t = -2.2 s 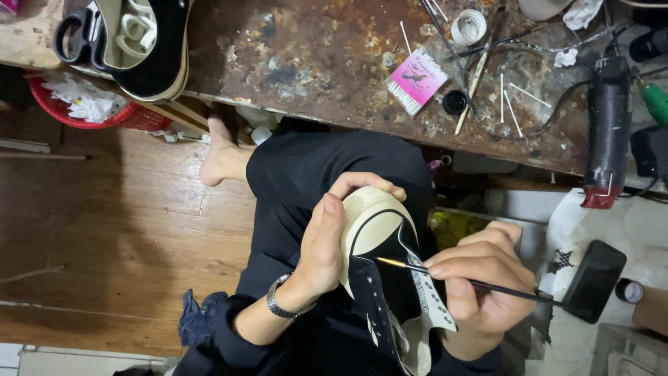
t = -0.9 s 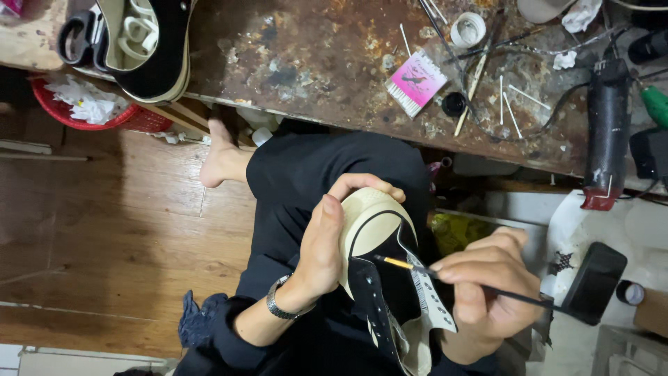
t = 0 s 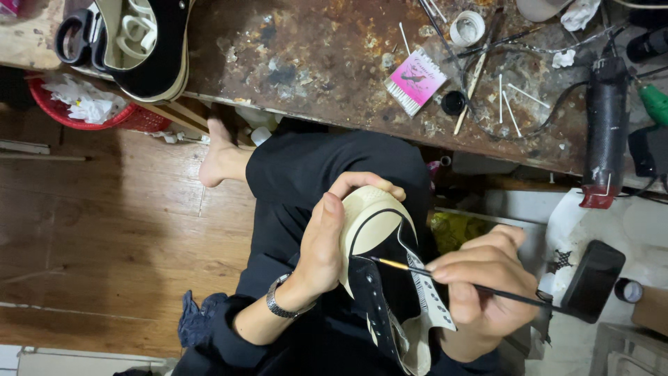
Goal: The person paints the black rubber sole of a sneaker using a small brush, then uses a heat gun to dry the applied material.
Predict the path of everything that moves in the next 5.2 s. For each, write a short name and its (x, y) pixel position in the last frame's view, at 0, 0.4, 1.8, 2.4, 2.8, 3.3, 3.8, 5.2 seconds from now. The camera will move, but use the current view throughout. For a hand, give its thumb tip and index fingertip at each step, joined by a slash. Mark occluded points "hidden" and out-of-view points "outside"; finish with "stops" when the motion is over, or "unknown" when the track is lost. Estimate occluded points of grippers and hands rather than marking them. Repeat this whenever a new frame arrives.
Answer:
black sneaker with cream toe cap: (386, 274) (386, 273) (388, 274) (393, 274) (395, 275) (395, 276) (396, 277) (391, 287)
thin black paintbrush with gold ferrule: (463, 282) (459, 280) (468, 271) (477, 271) (476, 272) (481, 269) (482, 272) hidden
left hand: (330, 198)/(385, 187) (331, 197)/(384, 189) (327, 196)/(385, 188) (326, 191)/(382, 186) (328, 194)/(384, 187) (328, 193)/(384, 188) (327, 194)/(384, 186) (267, 180)/(337, 169)
right hand: (452, 267)/(435, 276) (444, 264)/(424, 273) (456, 258)/(440, 266) (464, 258)/(442, 265) (458, 258)/(437, 265) (467, 258)/(444, 262) (466, 259)/(442, 264) (605, 296)/(595, 295)

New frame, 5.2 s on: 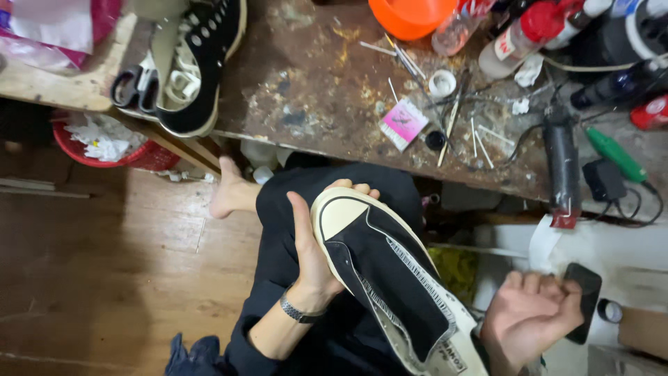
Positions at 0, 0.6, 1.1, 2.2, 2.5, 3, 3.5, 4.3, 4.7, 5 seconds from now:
black sneaker with cream toe cap: (392, 282) (394, 240) (373, 216) (373, 178) (375, 178) (375, 180) (368, 176) stops
thin black paintbrush with gold ferrule: hidden (573, 231) (541, 221) (470, 156) (469, 157) (469, 158) (449, 256) (366, 243) stops
left hand: (289, 194)/(346, 186) (236, 218)/(290, 192) (230, 203)/(277, 188) (259, 173)/(297, 164) (261, 171)/(299, 165) (262, 176)/(298, 167) (259, 176)/(293, 169) (253, 189)/(293, 176) stops
right hand: (571, 292)/(564, 293) (576, 248)/(576, 236) (545, 223)/(538, 212) (469, 154)/(463, 145) (466, 154)/(460, 147) (467, 155)/(459, 147) (455, 262)/(470, 265) (374, 242)/(364, 241) stops

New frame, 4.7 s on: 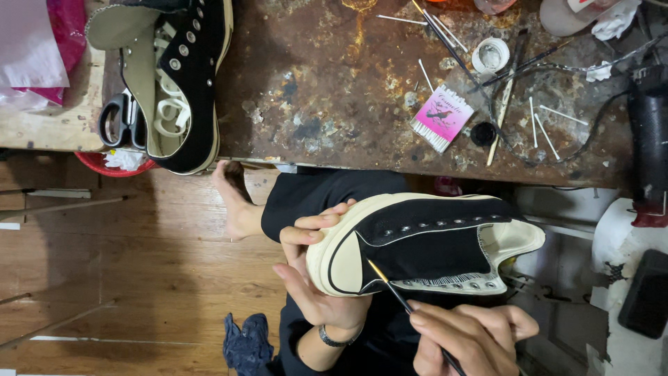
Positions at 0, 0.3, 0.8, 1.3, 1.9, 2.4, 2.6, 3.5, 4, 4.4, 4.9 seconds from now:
black sneaker with cream toe cap: (419, 244) (418, 244) (418, 245) (417, 244) (414, 245) (414, 245) (414, 245) (415, 246) (414, 247) (414, 244) (423, 262)
thin black paintbrush with gold ferrule: (417, 319) (418, 323) (420, 322) (420, 315) (417, 319) (419, 320) (425, 329) (424, 320) (421, 317) (446, 315) (608, 226)
left hand: (276, 268)/(321, 246) (277, 268)/(320, 245) (276, 269)/(321, 246) (275, 268)/(322, 246) (274, 270)/(318, 246) (275, 269)/(318, 246) (276, 268)/(319, 246) (276, 268)/(320, 247) (275, 270)/(318, 247) (273, 266)/(317, 245) (281, 302)/(327, 262)
right hand: (430, 315)/(413, 312) (429, 317)/(414, 317) (429, 320)/(415, 316) (428, 314)/(414, 307) (428, 315)/(413, 309) (430, 317)/(412, 314) (438, 329)/(418, 321) (439, 307)/(418, 310) (433, 312)/(411, 310) (486, 361)/(464, 326) (625, 228)/(608, 219)

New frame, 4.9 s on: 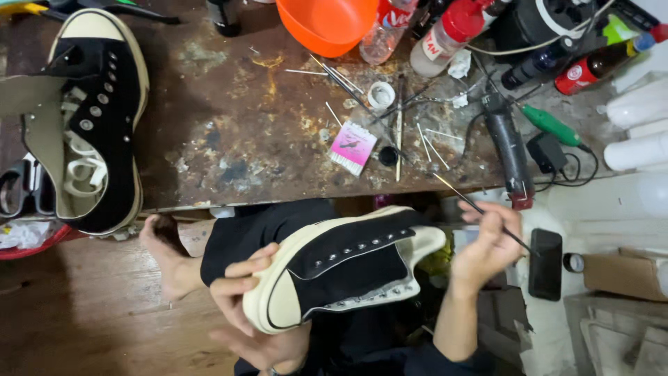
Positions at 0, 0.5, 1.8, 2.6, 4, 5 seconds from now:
thin black paintbrush with gold ferrule: (482, 212) (437, 186) (404, 345) (379, 335) (379, 334) (375, 331)
left hand: (214, 333)/(257, 286) (242, 348)/(279, 291) (243, 353)/(277, 297) stops
right hand: (492, 211)/(481, 207) (441, 181)/(430, 176) (407, 364)/(409, 361) (389, 345)/(378, 334) (387, 340)/(376, 330) (383, 337)/(371, 329)

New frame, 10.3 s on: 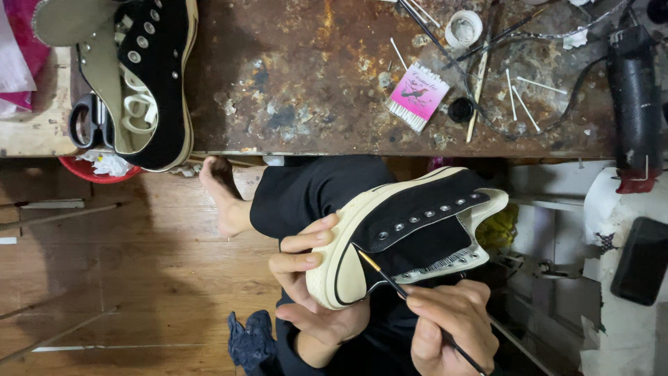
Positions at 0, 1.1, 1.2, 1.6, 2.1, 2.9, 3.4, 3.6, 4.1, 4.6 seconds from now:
thin black paintbrush with gold ferrule: (421, 310) (429, 321) (443, 324) (406, 306) (399, 300) (395, 297) (401, 304) (408, 305) (413, 307) (417, 302)
left hand: (279, 315)/(318, 264) (271, 301)/(314, 256) (256, 277)/(306, 244) (240, 254)/(290, 230) stops
right hand: (425, 316)/(411, 303) (442, 322)/(423, 316) (463, 322)/(443, 325) (415, 312)/(405, 302) (403, 299)/(391, 287) (394, 294)/(381, 278) (406, 300)/(391, 292) (410, 299)/(395, 293) (409, 297)/(395, 290) (409, 290)/(393, 283)

